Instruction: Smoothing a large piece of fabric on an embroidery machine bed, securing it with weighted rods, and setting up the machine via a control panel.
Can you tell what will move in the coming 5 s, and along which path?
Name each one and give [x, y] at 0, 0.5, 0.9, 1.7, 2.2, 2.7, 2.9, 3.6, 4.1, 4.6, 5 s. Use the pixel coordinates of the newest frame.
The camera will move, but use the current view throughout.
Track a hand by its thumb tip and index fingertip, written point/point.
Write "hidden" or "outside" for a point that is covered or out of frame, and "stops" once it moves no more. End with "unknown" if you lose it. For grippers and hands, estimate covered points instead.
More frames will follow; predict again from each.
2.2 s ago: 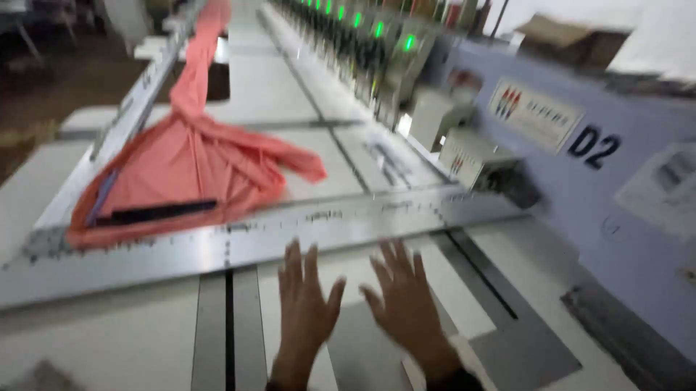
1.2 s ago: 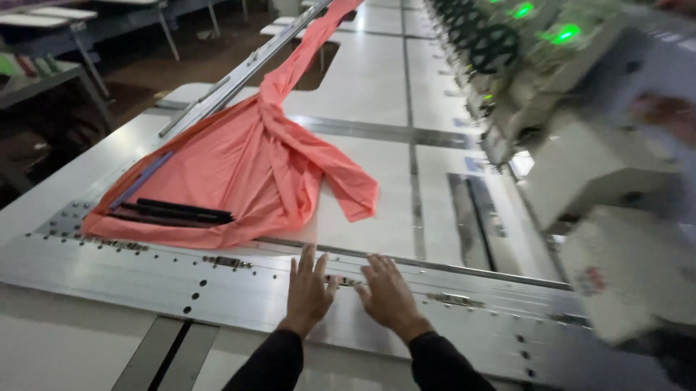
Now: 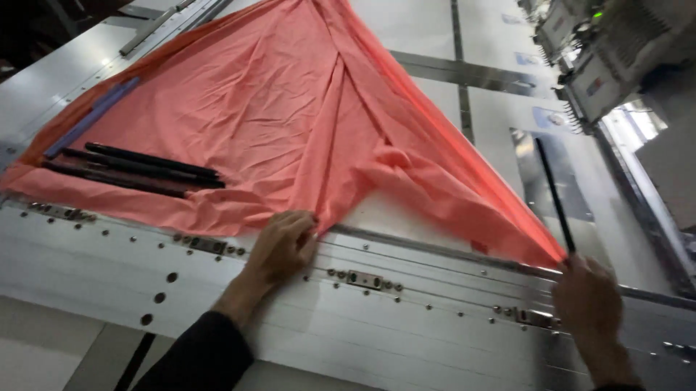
large coral pink fabric: [277, 125] [312, 126] [323, 137] [351, 133] [341, 140] [355, 144] [364, 143] [367, 151] [381, 157] [378, 156] [382, 164]
left hand: [313, 236]/[316, 228] [328, 243]/[328, 247] [439, 278]/[441, 236] [502, 229]/[500, 214] [455, 280]/[461, 267] [448, 289]/[465, 272] [444, 291]/[449, 274] [507, 294]/[512, 268] [519, 305]/[523, 275] [527, 312]/[527, 287] [528, 314]/[533, 285]
right hand: [569, 281]/[566, 274] [428, 252]/[432, 229] [462, 268]/[465, 261] [546, 249]/[572, 236] [569, 232]/[570, 221] [601, 259]/[592, 272] [597, 284]/[591, 273] [593, 287]/[599, 289] [586, 278]/[617, 275] [563, 262]/[601, 262] [591, 270]/[631, 277]

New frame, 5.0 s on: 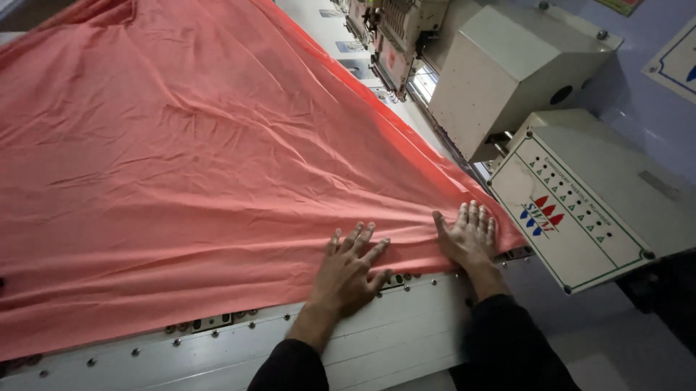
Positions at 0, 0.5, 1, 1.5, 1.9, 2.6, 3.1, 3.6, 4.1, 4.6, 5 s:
large coral pink fabric: [201, 179] [209, 181] [209, 181] [204, 175] [193, 175] [174, 177] [185, 172] [189, 172] [190, 173] [191, 173] [179, 176]
black clamping rod: outside outside outside outside outside outside outside outside outside outside [126, 253]
black clamping rod: outside outside outside outside outside outside outside outside outside [57, 266] [163, 245]
left hand: [388, 271]/[388, 243] [392, 256]/[391, 248] [390, 260]/[393, 243] [165, 272]/[171, 271] [50, 280]/[1, 271] [59, 276]/[3, 272] [104, 262]/[57, 278] [16, 280]/[13, 282] [111, 252]/[105, 255] [128, 260]/[127, 234] [191, 243]/[202, 221]

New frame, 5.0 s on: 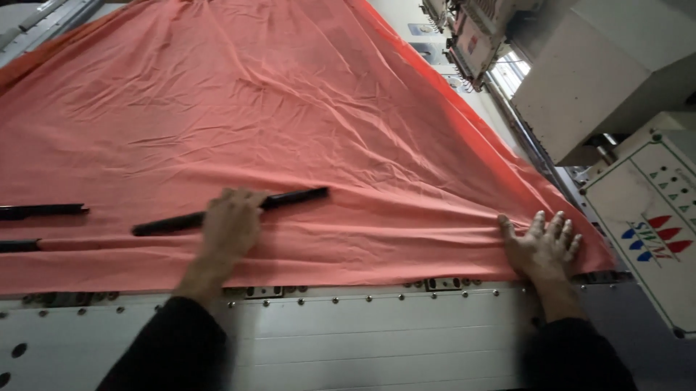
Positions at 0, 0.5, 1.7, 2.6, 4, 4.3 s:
black clamping rod: [226, 213] [282, 217] [295, 185] [482, 224] [492, 231] [495, 229]
black clamping rod: [237, 211] [303, 222] [311, 205] stops
left hand: [255, 212]/[268, 193] [304, 226]/[299, 217] [289, 186]/[287, 183] [458, 237]/[481, 221] [414, 240]/[433, 232] [413, 242]/[434, 234]
right hand: [503, 215]/[544, 212] [501, 214]/[543, 209] [501, 208]/[542, 213] [521, 226]/[553, 210] [505, 223]/[510, 212] [476, 200]/[472, 195]

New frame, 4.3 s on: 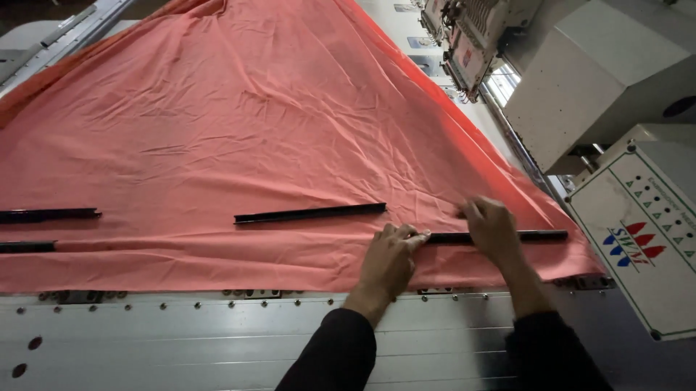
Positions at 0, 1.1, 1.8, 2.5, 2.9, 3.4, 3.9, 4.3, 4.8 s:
large coral pink fabric: [250, 152] [250, 152] [250, 152] [250, 139] [244, 148] [244, 148] [244, 148] [244, 148] [215, 148]
black clamping rod: [311, 213] [311, 213] [311, 213] [283, 216] [311, 233] [326, 240] [330, 242] [323, 247] [314, 249]
left hand: [408, 250]/[428, 242] [405, 247]/[422, 238] [326, 254]/[327, 243] [297, 252]/[289, 258] [294, 241]/[288, 228] [300, 251]/[313, 239] [301, 255]/[316, 239] [304, 258]/[310, 247] [196, 272]/[194, 262]
right hand: [470, 208]/[466, 204] [489, 182]/[503, 203] [431, 205]/[439, 211] [338, 224]/[323, 205] [356, 244]/[344, 231] [365, 245]/[359, 239] [370, 107]/[367, 146] [343, 214]/[344, 198] [344, 186]/[351, 214]

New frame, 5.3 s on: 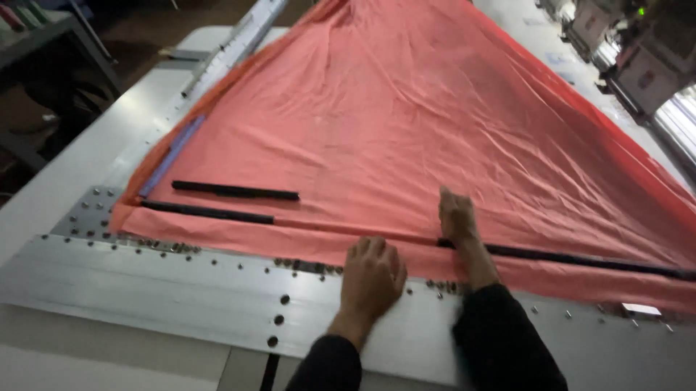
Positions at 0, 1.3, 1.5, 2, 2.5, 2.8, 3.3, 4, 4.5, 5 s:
large coral pink fabric: [391, 147] [345, 145] [344, 143] [347, 144] [354, 139] stops
black clamping rod: [236, 191] [269, 196] [267, 195] [337, 205] [360, 232] [363, 230] [359, 230] [339, 218] stops
left hand: [402, 263]/[392, 261] [323, 250]/[318, 242] [323, 250]/[318, 246] [325, 250]/[324, 236] [334, 250]/[322, 220] [338, 251]/[324, 220] [329, 248]/[310, 215] [266, 257]/[260, 225] unknown
right hand: [444, 187]/[441, 216] [318, 217]/[326, 188] [309, 214]/[297, 196] [331, 210]/[330, 200] [355, 234]/[347, 229] [412, 110]/[403, 137] [338, 178]/[342, 171] [417, 293]/[432, 250] unknown

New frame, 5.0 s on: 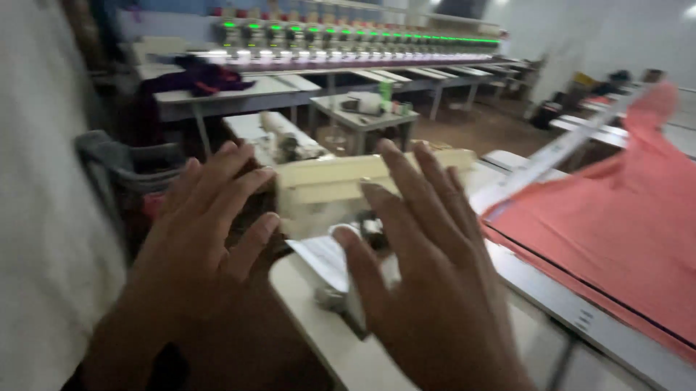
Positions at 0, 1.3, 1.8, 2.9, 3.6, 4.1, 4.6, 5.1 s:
left hand: [272, 222]/[271, 170] [283, 128]/[290, 120] [332, 125]/[340, 117] [422, 148]/[431, 146] [366, 149]/[375, 140] [378, 162]/[383, 168] [380, 181]/[385, 187] [429, 181]/[448, 176]
right hand: [346, 235]/[367, 193] [316, 134]/[326, 129] [347, 135]/[366, 123] [400, 231]/[409, 229] [426, 208]/[435, 213] [428, 218]/[437, 232] [439, 234]/[439, 244] [436, 205]/[452, 210]

